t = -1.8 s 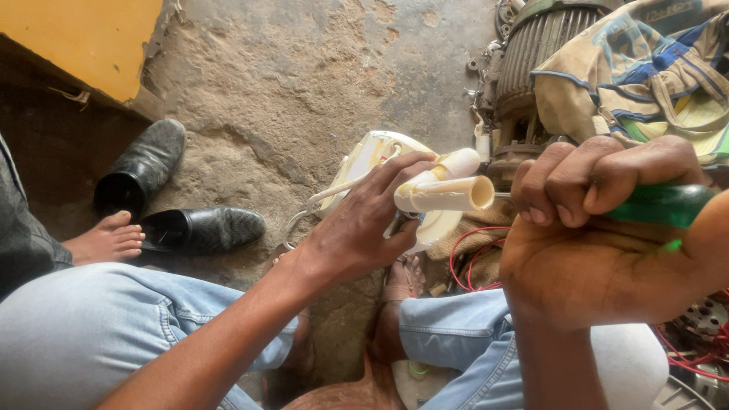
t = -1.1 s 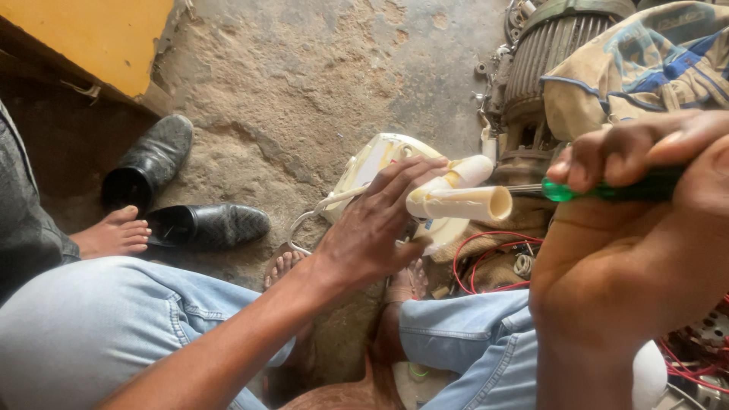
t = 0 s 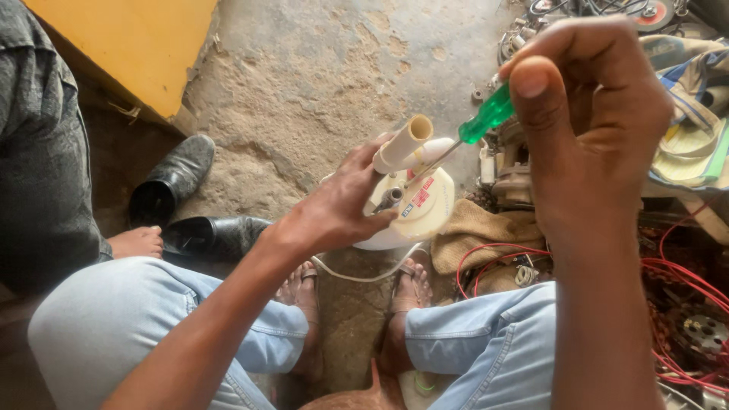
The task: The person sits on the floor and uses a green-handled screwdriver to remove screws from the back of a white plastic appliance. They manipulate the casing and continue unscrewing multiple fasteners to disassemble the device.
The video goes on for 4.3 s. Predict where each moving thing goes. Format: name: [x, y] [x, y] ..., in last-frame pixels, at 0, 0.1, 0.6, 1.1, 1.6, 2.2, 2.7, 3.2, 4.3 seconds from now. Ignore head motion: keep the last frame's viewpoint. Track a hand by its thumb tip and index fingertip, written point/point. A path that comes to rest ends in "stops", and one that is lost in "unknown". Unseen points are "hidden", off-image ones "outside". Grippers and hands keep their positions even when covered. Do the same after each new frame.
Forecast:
green-handled screwdriver: [470, 132] [474, 130] [456, 133] [449, 128] [446, 145] [443, 145] [442, 156] [440, 155] [449, 137]
left hand: [397, 218]/[407, 139] [376, 214]/[389, 145] [416, 159]/[424, 109] [451, 149]/[440, 117] [448, 166]/[461, 135] [450, 166]/[452, 139] [451, 180]/[452, 152] [436, 170]/[425, 142] [452, 158]/[426, 136]
right hand: [521, 81]/[527, 84] [533, 85]/[528, 75] [469, 103]/[486, 68] [431, 144]/[444, 97] [467, 125]/[460, 78] [454, 133]/[445, 74] [453, 136]/[453, 75] [444, 136]/[451, 82] [430, 162]/[463, 62]

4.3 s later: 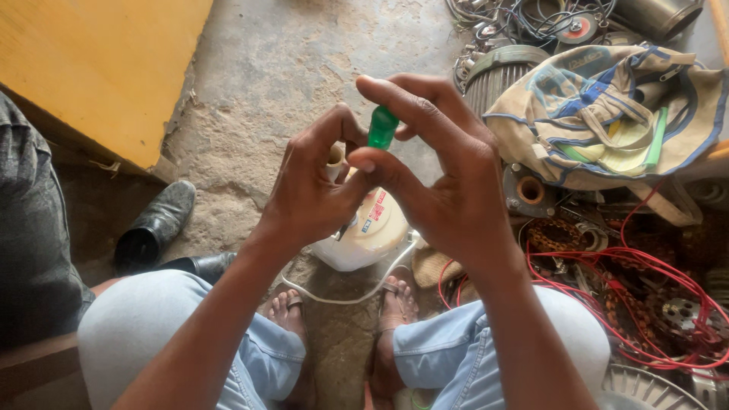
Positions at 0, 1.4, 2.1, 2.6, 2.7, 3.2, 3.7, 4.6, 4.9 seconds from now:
green-handled screwdriver: [378, 141] [345, 128] [336, 129] [325, 112] [346, 114] [346, 123] [268, 79] [457, 125] [425, 137]
white plastic appliance with pipe and cord: [362, 228] [362, 228] [362, 228] [361, 231] [360, 229] [311, 200] [333, 218] [333, 218] [327, 186]
left hand: [388, 159]/[367, 145] [358, 144]/[363, 127] [342, 141]/[354, 117] [329, 133]/[328, 74] [342, 130]/[350, 82] [345, 145]/[359, 106] [267, 93]/[301, 72] [348, 153]/[346, 145] [277, 94]/[278, 63]
right hand: [360, 161]/[368, 82] [407, 169]/[413, 173] [360, 214]/[360, 201] [318, 310]/[319, 302] [320, 299]/[322, 292] [334, 294]/[336, 287] [415, 246]/[429, 242] [449, 172]/[439, 164] [431, 180]/[422, 174]

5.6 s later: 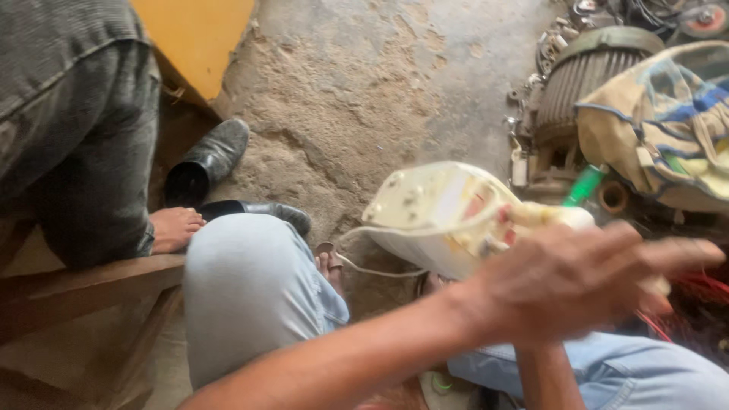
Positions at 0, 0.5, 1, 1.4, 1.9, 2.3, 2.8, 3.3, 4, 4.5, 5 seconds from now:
green-handled screwdriver: [575, 197] [593, 222] [590, 224] [533, 132] [532, 145] [460, 177] [456, 188] [462, 226] [478, 232] [610, 180] [528, 211]
white plastic appliance with pipe and cord: [447, 219] [456, 244] [467, 249] [458, 229] [438, 190] [410, 210] [397, 208] [409, 211] [416, 183] [417, 216] [415, 213]
left hand: [650, 309]/[682, 256] [648, 383]/[719, 371] [404, 175]/[398, 170] [474, 220]/[471, 180] [463, 135]/[445, 103] [416, 140]/[381, 124] [413, 141]/[392, 122] [463, 230]/[455, 162] [444, 214]/[453, 153] [425, 271]/[461, 219] [432, 261]/[465, 210]
right hand: [525, 215]/[520, 211] [550, 243]/[550, 240] [552, 243]/[556, 242] [527, 163]/[518, 167] [513, 155]/[504, 155] [452, 193]/[441, 198] [446, 205]/[435, 211] [437, 241]/[441, 238] [461, 241]/[455, 241] [565, 190]/[602, 185] [527, 215]/[554, 192]

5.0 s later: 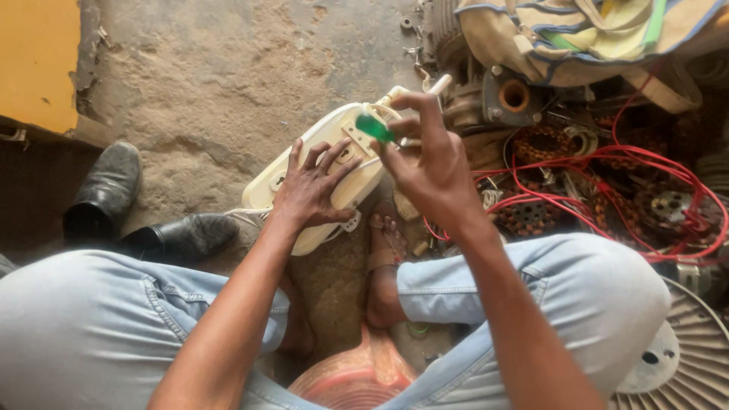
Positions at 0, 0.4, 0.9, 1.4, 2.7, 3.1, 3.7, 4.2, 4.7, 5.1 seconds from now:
green-handled screwdriver: [382, 137] [380, 153] [367, 165] [368, 166] [353, 179] [347, 190] [368, 177] [369, 177] [358, 172] [362, 174]
right hand: [381, 141]/[399, 107] [375, 163]/[377, 115] [365, 175]/[364, 138] [367, 180]/[362, 142] [353, 160]/[350, 176] [349, 165]/[366, 183] [360, 160]/[374, 179] [369, 144]/[365, 169] [359, 146]/[358, 147] [357, 153]/[359, 153]

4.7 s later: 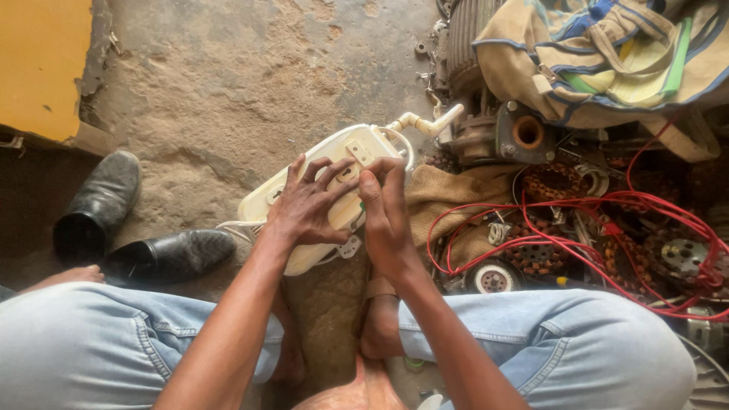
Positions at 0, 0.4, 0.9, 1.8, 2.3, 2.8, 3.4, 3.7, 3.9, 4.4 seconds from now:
green-handled screwdriver: [364, 205] [369, 207] [372, 207] [364, 210] [360, 217] [357, 217] [360, 207] [361, 211] [362, 214] [364, 221]
left hand: [347, 240]/[359, 179] [344, 242]/[358, 182] [346, 242]/[353, 182] [350, 227]/[355, 181] [349, 214]/[351, 185] [347, 213]/[355, 179] [348, 213]/[353, 185] [344, 219]/[357, 183] [351, 215]/[363, 180] [344, 203]/[349, 176]
right hand: [367, 179]/[366, 178] [365, 185]/[367, 184] [375, 169]/[355, 182] [375, 179]/[363, 191] [364, 193]/[355, 201] [359, 195]/[363, 197] [350, 206]/[349, 199] [349, 201]/[346, 212] [343, 198]/[345, 208] [364, 191]/[354, 185]

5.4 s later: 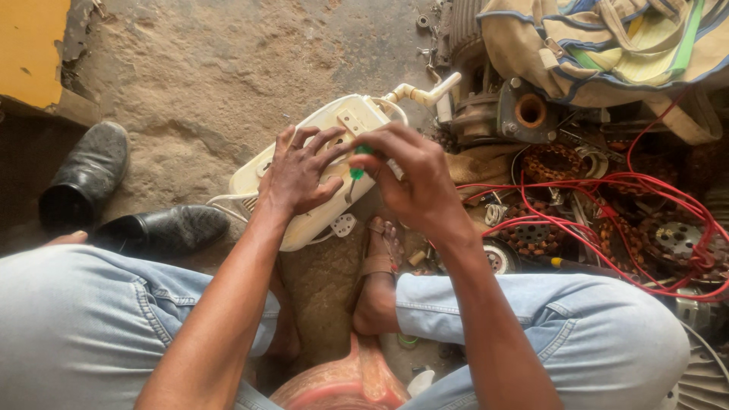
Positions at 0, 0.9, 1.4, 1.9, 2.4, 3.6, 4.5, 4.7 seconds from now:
green-handled screwdriver: [357, 171] hidden hidden hidden [365, 171] [394, 114] [384, 135] [360, 146]
white plastic appliance with pipe and cord: [312, 171] [322, 172] [340, 165] [340, 165] [340, 165] [292, 134] [322, 148] [310, 152]
left hand: [339, 182]/[350, 148] [349, 193]/[355, 155] [362, 192]/[359, 160] [357, 170]/[363, 156] [362, 178]/[363, 163] [302, 144]/[257, 77] [339, 195]/[352, 131] [349, 202]/[353, 146]
right hand: [352, 161]/[350, 145] [387, 184]/[327, 169] [375, 171]/[358, 148] [368, 164]/[370, 150] [379, 168]/[360, 165] [394, 105]/[394, 81] [378, 122]/[381, 104] [359, 139]/[363, 119]

